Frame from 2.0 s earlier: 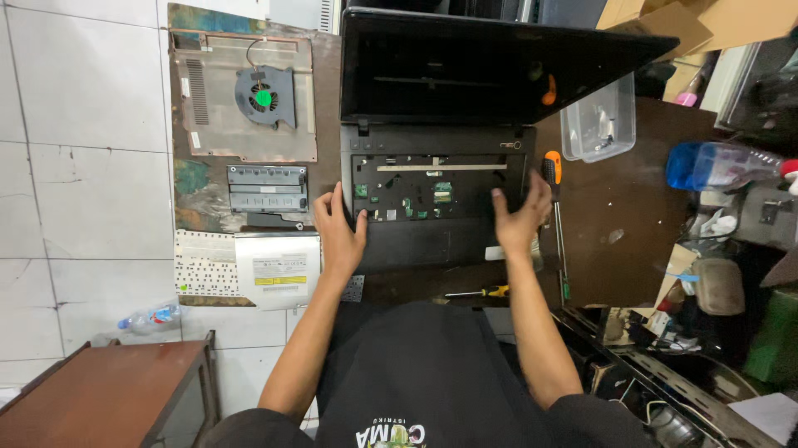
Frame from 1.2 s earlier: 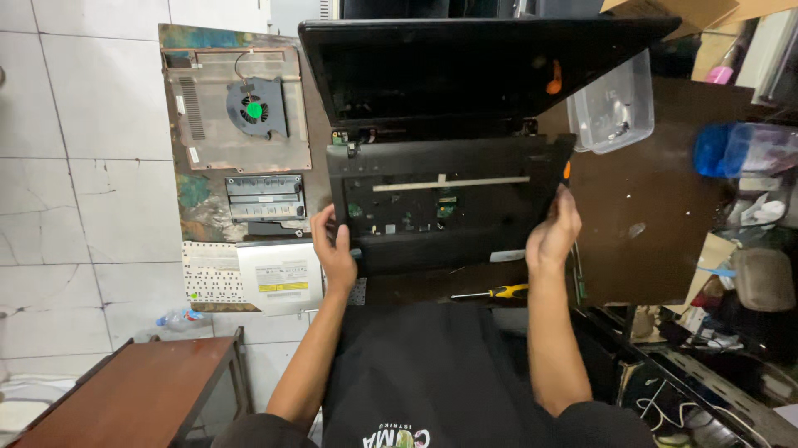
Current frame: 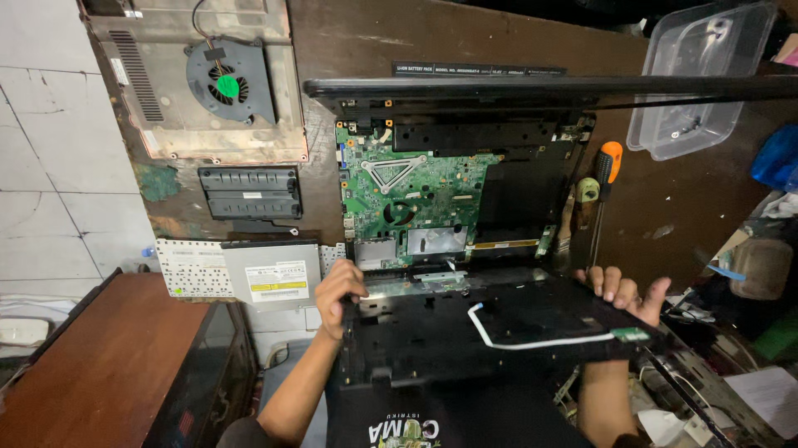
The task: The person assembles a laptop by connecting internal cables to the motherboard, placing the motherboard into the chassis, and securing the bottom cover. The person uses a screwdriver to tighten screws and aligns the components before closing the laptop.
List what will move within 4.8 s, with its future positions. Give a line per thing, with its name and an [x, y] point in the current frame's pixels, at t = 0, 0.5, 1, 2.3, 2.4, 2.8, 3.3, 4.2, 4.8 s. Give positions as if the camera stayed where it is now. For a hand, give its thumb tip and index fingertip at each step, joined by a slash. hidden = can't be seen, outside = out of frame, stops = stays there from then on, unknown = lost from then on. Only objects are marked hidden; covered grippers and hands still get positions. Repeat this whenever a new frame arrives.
black laptop palm rest cover: [489, 330] [489, 292] [487, 281] [465, 273] [464, 274] [479, 267] [471, 300] [397, 279] [381, 255]
short white ribbon cable: [451, 266] [451, 266] [451, 266] hidden hidden [452, 248] [447, 246] [433, 234] [429, 229]
left hand: [336, 312]/[364, 309] [341, 302]/[363, 298] [337, 298]/[364, 291] [335, 279]/[354, 283] [333, 279]/[353, 284] [336, 284]/[356, 285] [346, 315]/[363, 302] [351, 313]/[343, 294] [340, 292]/[334, 280]
right hand: [668, 288]/[622, 317] [655, 254]/[627, 283] [528, 240]/[519, 241] [444, 231]/[441, 238] [439, 230]/[437, 234] [437, 226]/[436, 223] [446, 228]/[442, 220] [436, 217]/[429, 208] [433, 211]/[430, 204]

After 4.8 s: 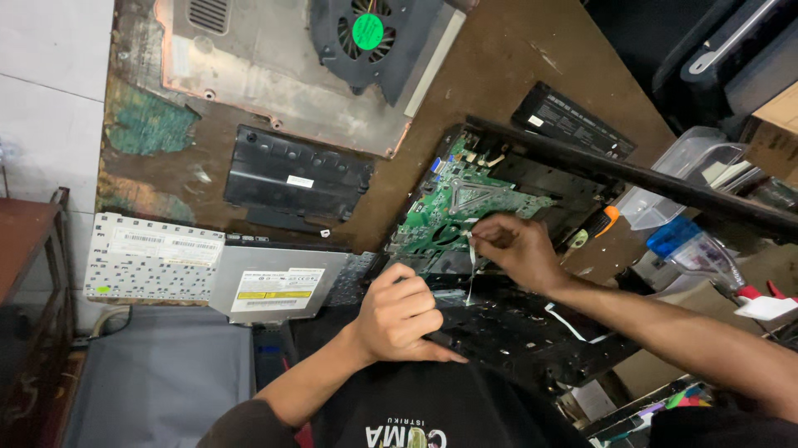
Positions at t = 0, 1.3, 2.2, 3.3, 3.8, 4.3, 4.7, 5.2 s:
short white ribbon cable: [473, 266] [475, 269] [477, 267] [477, 268] [475, 266] [487, 280] [506, 263] [483, 267]
left hand: [465, 367]/[424, 335] [480, 364]/[432, 333] [478, 363]/[433, 330] [478, 358]/[431, 328] [479, 353]/[433, 326] [480, 351]/[432, 325] [475, 359]/[429, 331] [466, 354]/[421, 328]
right hand: [475, 246]/[473, 237] [471, 247]/[472, 241] [476, 250]/[471, 244] [475, 254]/[481, 241] [472, 247]/[491, 243] [479, 244]/[490, 253] [500, 229]/[519, 232] [482, 278]/[494, 268]

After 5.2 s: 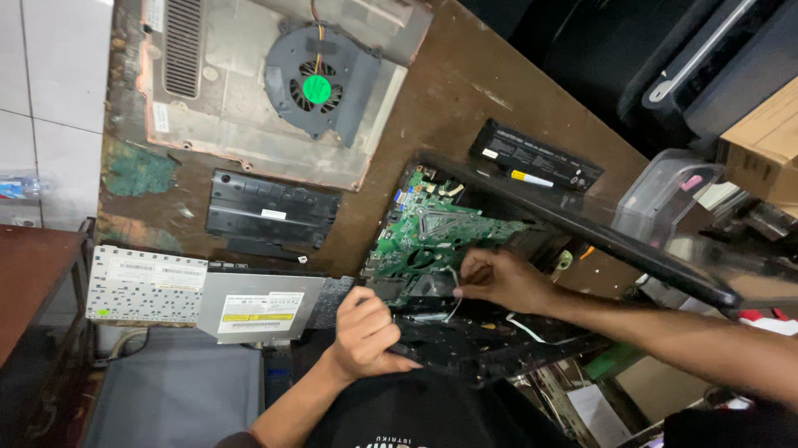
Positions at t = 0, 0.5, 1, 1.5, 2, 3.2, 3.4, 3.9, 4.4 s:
black laptop palm rest cover: [480, 342] [480, 346] [480, 352] [475, 444] outside stops
short white ribbon cable: [456, 291] [449, 289] [457, 302] [460, 351] [437, 380] [442, 392] [443, 400] [444, 405] [436, 399]
left hand: [418, 375]/[384, 350] [420, 377]/[385, 351] [418, 390]/[385, 358] outside/[366, 419] [401, 406]/[399, 389] [444, 409]/[442, 405] [446, 409]/[440, 408] [443, 412]/[439, 406] [430, 393]/[430, 391]
right hand: [457, 302]/[468, 291] [446, 289]/[449, 276] [454, 287]/[453, 284] [456, 345]/[457, 341] [434, 374]/[432, 368] [430, 370]/[429, 367] [432, 385]/[432, 381] [434, 393]/[434, 391] [462, 447]/[455, 429]

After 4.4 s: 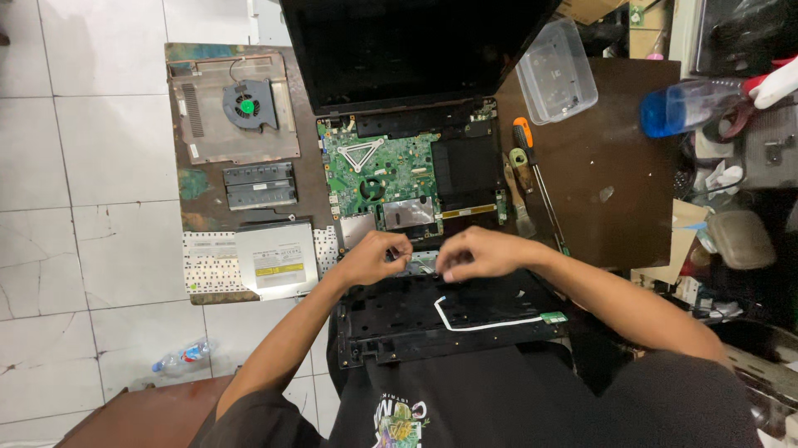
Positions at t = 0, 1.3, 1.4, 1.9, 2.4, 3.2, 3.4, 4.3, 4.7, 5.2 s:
short white ribbon cable: [409, 259] [413, 263] [412, 263] [411, 256] [411, 256] [411, 252] [413, 254] [408, 251] [420, 244] [418, 238]
left hand: [411, 265]/[410, 264] [415, 267]/[416, 267] [415, 268]/[416, 265] [413, 264]/[410, 259] [412, 261]/[412, 260] [415, 259]/[416, 257] [415, 263]/[416, 261] [410, 258]/[410, 257] [369, 214]/[371, 199] [334, 205]/[337, 181]
right hand: [447, 287]/[440, 280] [420, 268]/[420, 270] [419, 269]/[419, 272] [418, 264]/[416, 266] [416, 261]/[416, 260] [417, 263]/[416, 260] [417, 265]/[416, 262] [412, 259]/[412, 255] [412, 226]/[410, 221] [406, 214]/[405, 212]

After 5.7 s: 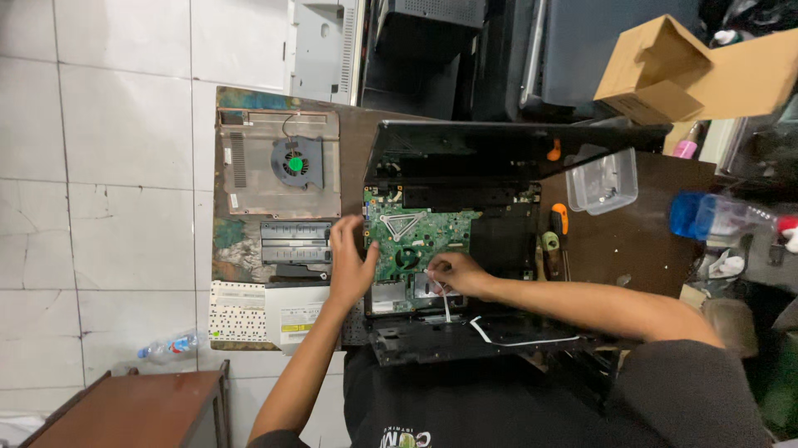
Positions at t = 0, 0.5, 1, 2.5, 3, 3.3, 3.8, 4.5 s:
open black laptop with exposed motherboard: [451, 202] [456, 202] [461, 217] [518, 329] [486, 295] [471, 243] [464, 223] [462, 213]
short white ribbon cable: [444, 299] [445, 299] [454, 315] hidden [460, 330] [464, 338] [466, 327] [462, 315]
left hand: [377, 252]/[365, 226] [401, 185]/[383, 164] [397, 212]/[387, 207] [447, 331]/[435, 325] [425, 301]/[424, 300] [413, 246]/[405, 241] [395, 212]/[391, 219] [385, 200]/[377, 207]
right hand: [432, 280]/[429, 276] [431, 277]/[430, 276] [442, 295]/[442, 291] [455, 309]/[466, 317] [461, 317]/[465, 316] [455, 324]/[454, 320] [459, 310]/[462, 308] [459, 299]/[456, 295]

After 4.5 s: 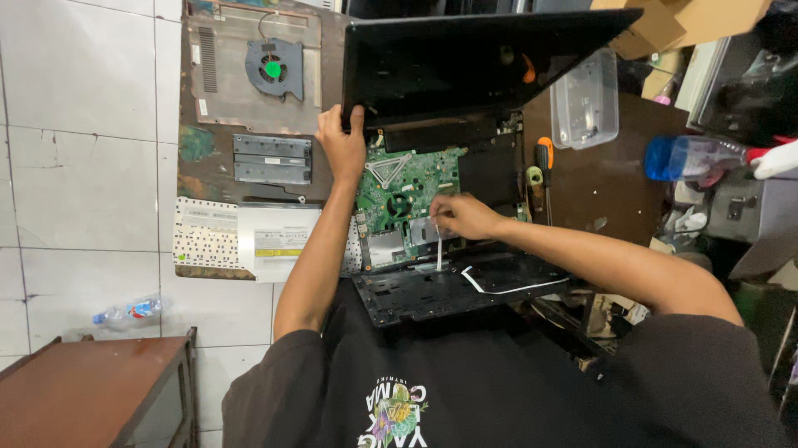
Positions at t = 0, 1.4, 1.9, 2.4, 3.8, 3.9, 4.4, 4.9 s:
black laptop palm rest cover: [461, 286] [461, 253] [462, 248] [459, 253] [466, 250] stops
open black laptop with exposed motherboard: [441, 139] [427, 155] stops
short white ribbon cable: [439, 246] [425, 219] [434, 222] [436, 231] [421, 219] stops
left hand: [362, 110]/[353, 121] [389, 239]/[391, 237] [383, 229]/[385, 226] [378, 224]/[381, 223] [384, 232]/[383, 236] stops
right hand: [436, 229]/[434, 226] [415, 202]/[422, 209] [422, 207]/[422, 207] [426, 216]/[428, 218] [420, 209]/[414, 202] [416, 205]/[419, 203] stops

